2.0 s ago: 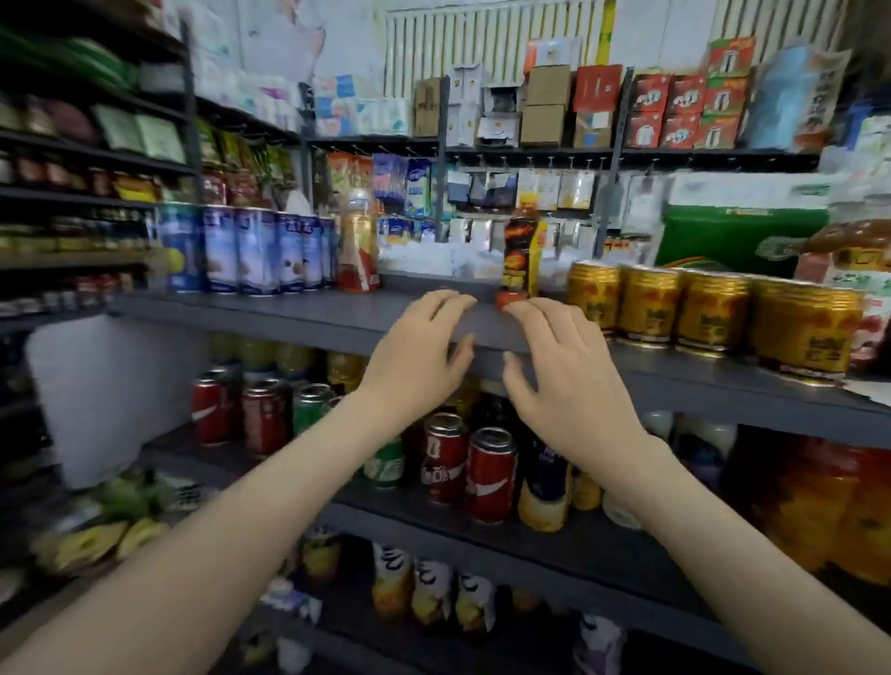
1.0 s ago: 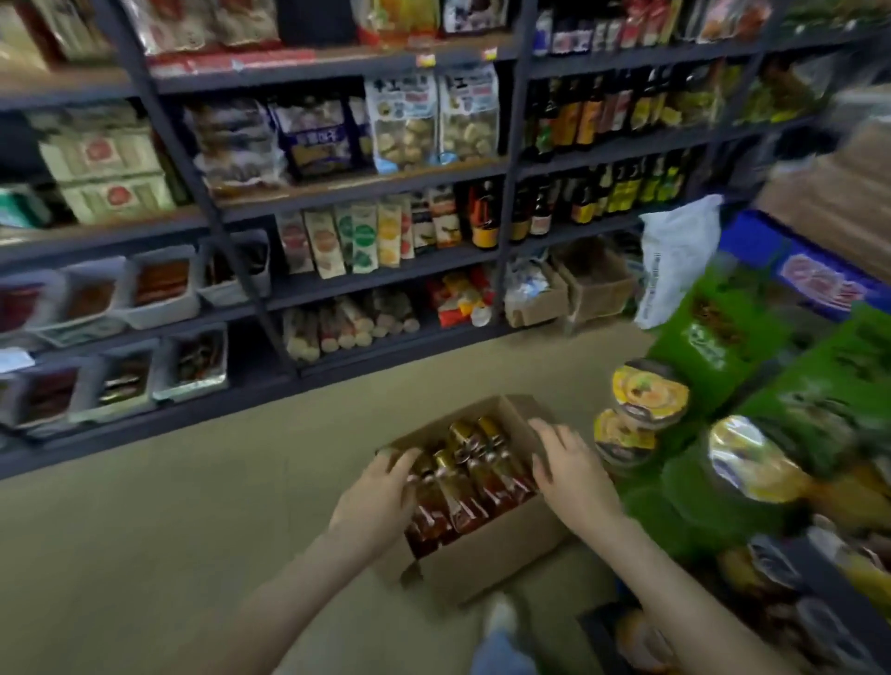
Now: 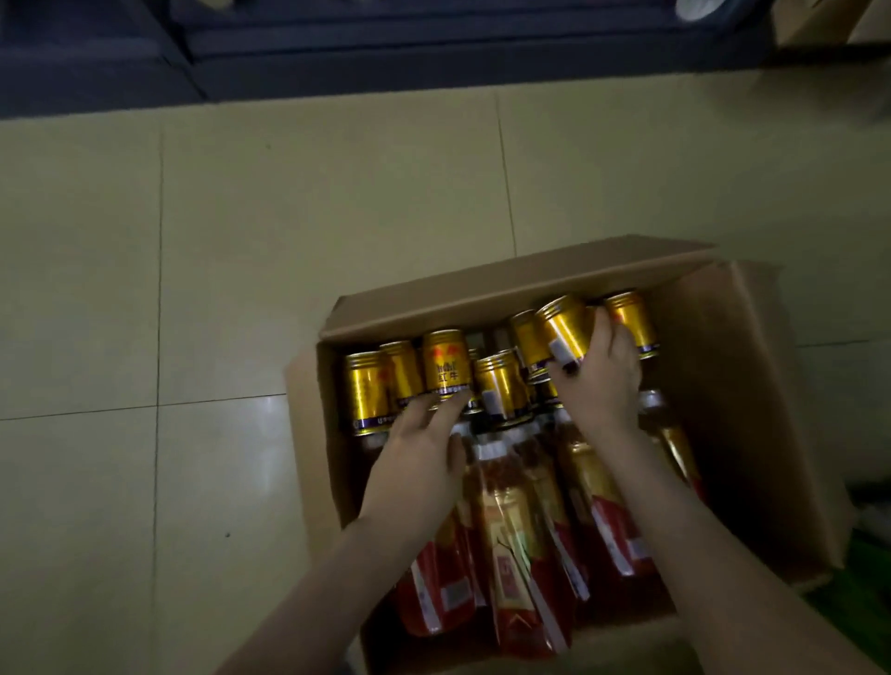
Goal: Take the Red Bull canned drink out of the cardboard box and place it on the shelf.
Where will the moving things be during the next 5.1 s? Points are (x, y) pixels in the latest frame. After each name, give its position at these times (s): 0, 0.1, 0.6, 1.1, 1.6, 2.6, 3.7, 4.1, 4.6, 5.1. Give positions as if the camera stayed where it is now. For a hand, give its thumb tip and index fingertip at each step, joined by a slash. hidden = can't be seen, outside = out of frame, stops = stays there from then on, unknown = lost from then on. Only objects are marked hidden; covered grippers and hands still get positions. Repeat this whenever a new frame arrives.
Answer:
gold Red Bull can: (567, 331) (562, 328) (456, 376) (370, 391) (295, 413) hidden hidden hidden hidden hidden
gold Red Bull can: (501, 385) (501, 385) (501, 385) (490, 374) (593, 356) hidden hidden hidden hidden hidden
left hand: (456, 429)/(465, 377) (457, 417)/(468, 371) (467, 376)/(465, 360) (371, 391)/(379, 378) (259, 474)/(352, 365) unknown
right hand: (550, 367)/(600, 314) (543, 357)/(591, 307) (468, 366)/(438, 375) (473, 403)/(491, 352) (608, 382)/(631, 278) unknown

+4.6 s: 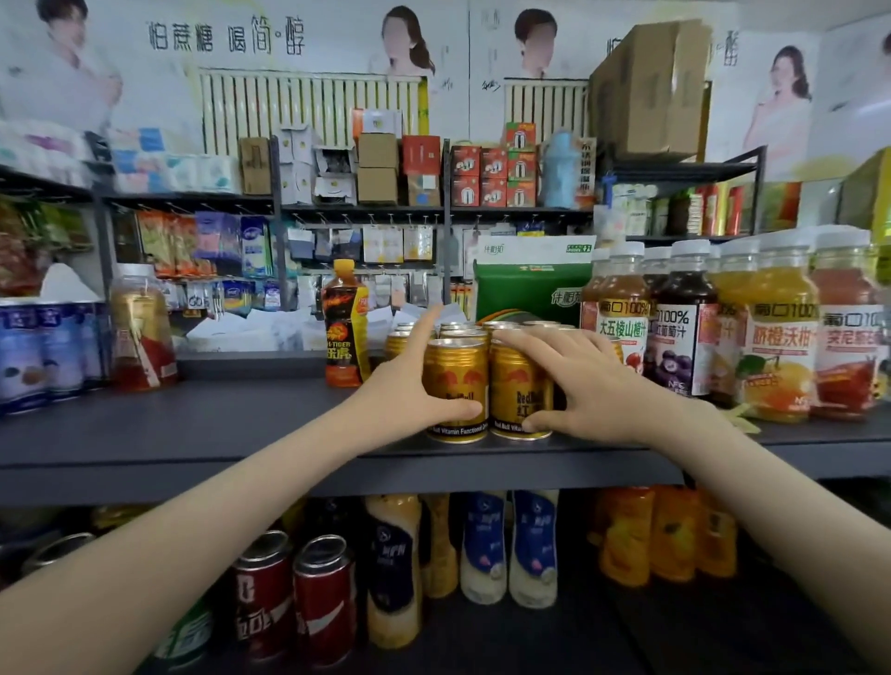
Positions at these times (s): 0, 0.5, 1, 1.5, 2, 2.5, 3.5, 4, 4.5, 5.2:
gold Red Bull can: (455, 387) (459, 384) (474, 383) (482, 382) (478, 375) (478, 375) hidden hidden hidden hidden
gold Red Bull can: (521, 385) (530, 380) (535, 380) (537, 381) (538, 379) (538, 379) hidden hidden hidden hidden
left hand: (485, 403)/(445, 303) (480, 385)/(465, 320) (493, 381)/(480, 327) (497, 386)/(466, 314) (501, 398)/(463, 312) (397, 479)/(395, 434) outside outside outside outside
right hand: (515, 420)/(495, 322) (516, 408)/(505, 324) (517, 405)/(510, 319) (522, 411)/(518, 325) (516, 402)/(525, 315) (416, 477)/(420, 418) outside outside outside outside

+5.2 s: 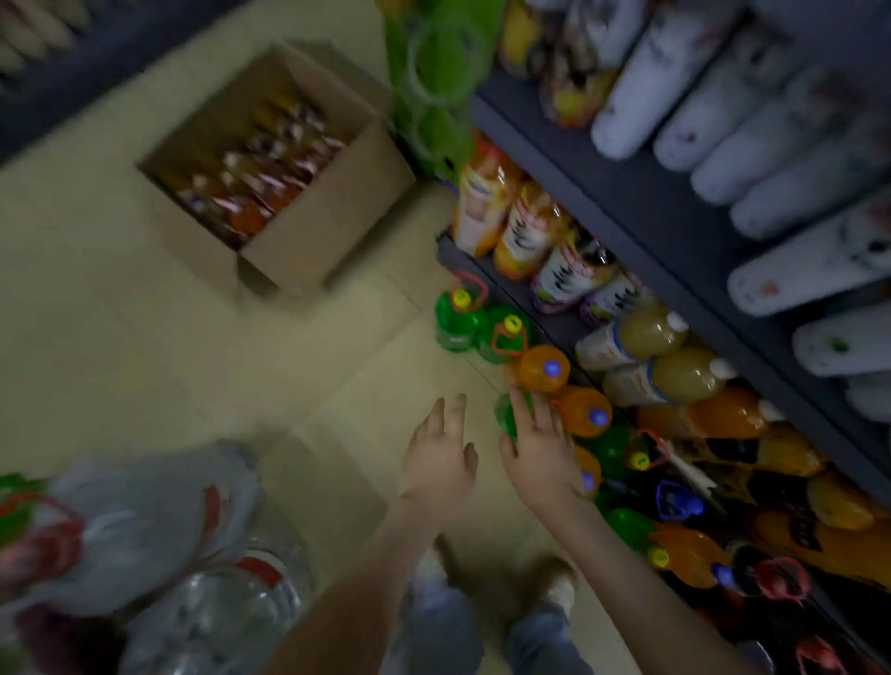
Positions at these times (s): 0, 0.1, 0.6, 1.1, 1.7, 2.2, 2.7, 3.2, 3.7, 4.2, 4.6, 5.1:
gold Red Bull can: hidden hidden (167, 176) (167, 176) (147, 154) (110, 128) (56, 127) outside hidden hidden hidden hidden
gold Red Bull can: hidden hidden (212, 160) (212, 160) (212, 160) (207, 159) (176, 125) outside hidden hidden hidden hidden
left hand: (471, 440)/(456, 385) (407, 393)/(392, 334) (98, 153)/(77, 105) (124, 167)/(101, 137) (112, 162)/(104, 145) (120, 129)/(93, 114) (61, 120)/(40, 116) outside unknown
right hand: (503, 438)/(515, 386) (448, 399)/(460, 340) (188, 137)/(183, 86) (176, 138)/(163, 106) (138, 158)/(144, 136) (175, 145)/(190, 135) (145, 122)/(158, 90) outside unknown

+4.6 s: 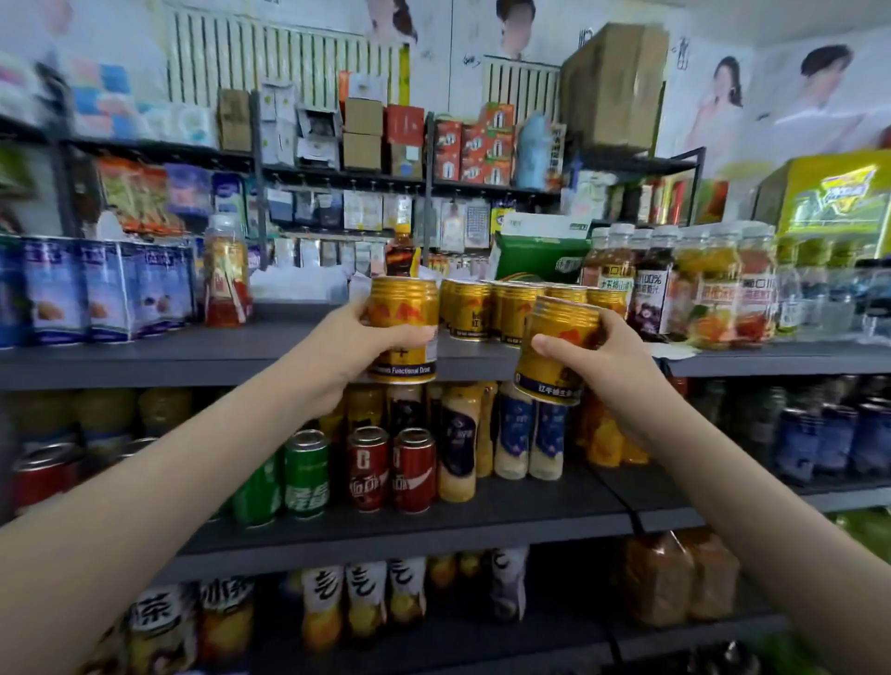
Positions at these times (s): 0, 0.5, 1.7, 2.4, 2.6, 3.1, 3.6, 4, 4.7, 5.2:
gold Red Bull can: (402, 330) (401, 288) (502, 223) (561, 256) (558, 259) (562, 263) stops
gold Red Bull can: (558, 349) (489, 311) (495, 307) (495, 307) (495, 307) (495, 307) (495, 307) (495, 307) hidden hidden
left hand: (441, 333)/(420, 307) (433, 285)/(407, 265) (536, 228)/(507, 197) (559, 274)/(535, 246) (569, 256)/(551, 252) (560, 288)/(542, 287) (550, 298)/(531, 285) (478, 313)/(466, 286) unknown
right hand: (529, 338)/(558, 308) (460, 307)/(495, 283) (515, 213)/(502, 199) (558, 247)/(562, 238) (556, 247)/(565, 244) (561, 260)/(551, 223) (577, 262)/(556, 223) (505, 270)/(494, 235) outside outside

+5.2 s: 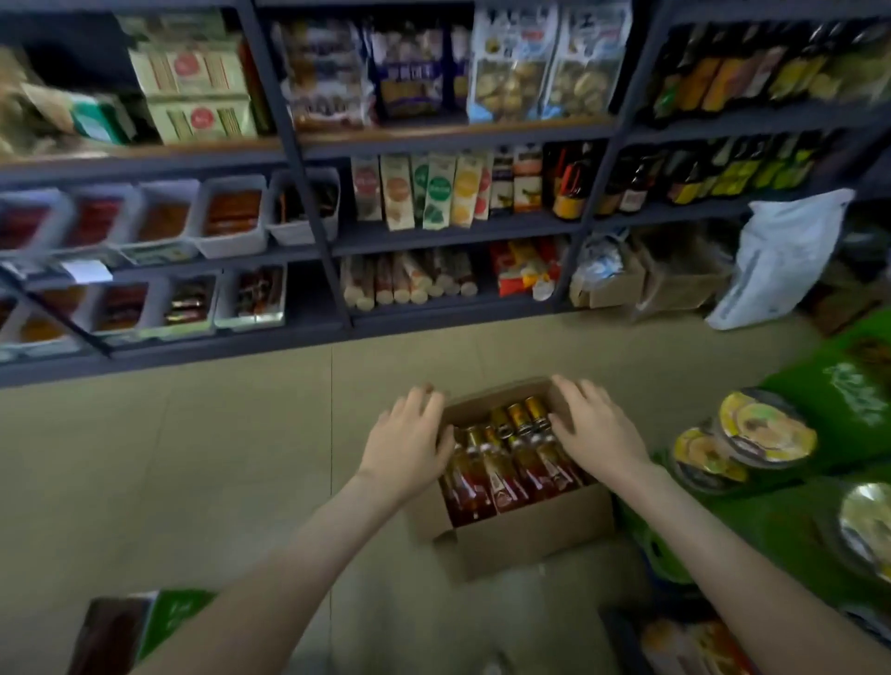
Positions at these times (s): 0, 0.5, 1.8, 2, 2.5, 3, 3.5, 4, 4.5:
gold Red Bull can: (500, 422) (500, 422) (487, 426) (481, 430) (490, 389) (649, 282) hidden hidden hidden
gold Red Bull can: (519, 418) (519, 418) (514, 414) (516, 418) (527, 396) (724, 283) hidden hidden hidden
left hand: (453, 422)/(446, 391) (442, 396)/(439, 380) (492, 411)/(484, 421) (484, 418)/(479, 423) (497, 369)/(491, 386) (645, 261)/(657, 269) unknown
right hand: (552, 409)/(554, 368) (497, 410)/(499, 385) (510, 409)/(515, 414) (509, 429)/(524, 409) (511, 397)/(537, 389) (671, 267)/(756, 270) unknown

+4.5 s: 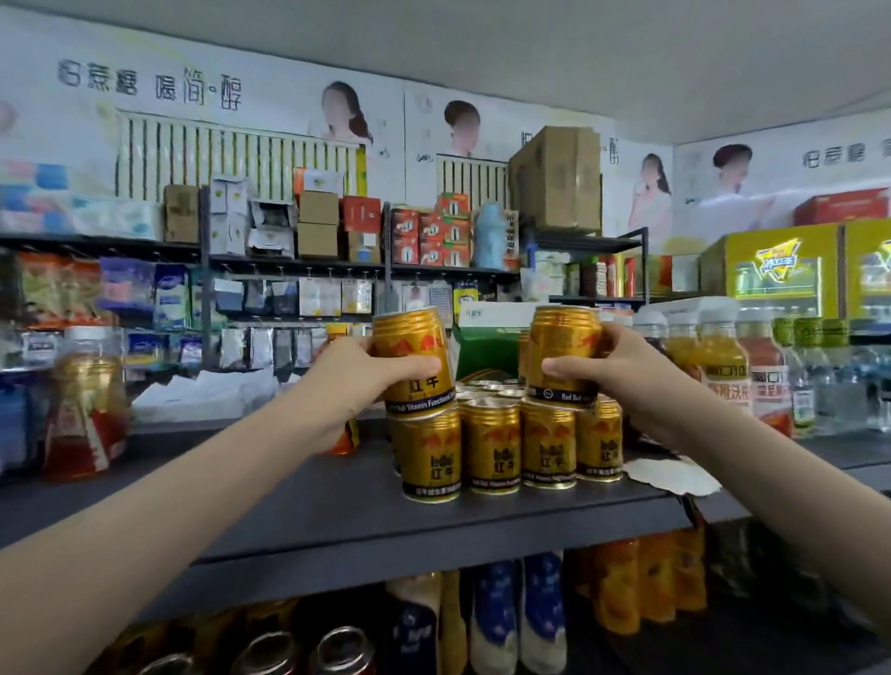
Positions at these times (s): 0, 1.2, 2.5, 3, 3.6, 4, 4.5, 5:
gold Red Bull can: (414, 363) (430, 347) (467, 355) (469, 354) hidden hidden hidden hidden
gold Red Bull can: (562, 358) (493, 356) (505, 355) (508, 354) hidden hidden hidden hidden
left hand: (442, 368)/(424, 351) (454, 350)/(434, 338) (475, 382)/(475, 315) (458, 344)/(463, 306) outside unknown
right hand: (539, 369)/(555, 335) (471, 363)/(489, 327) (501, 383)/(477, 318) (499, 344)/(485, 299) outside unknown

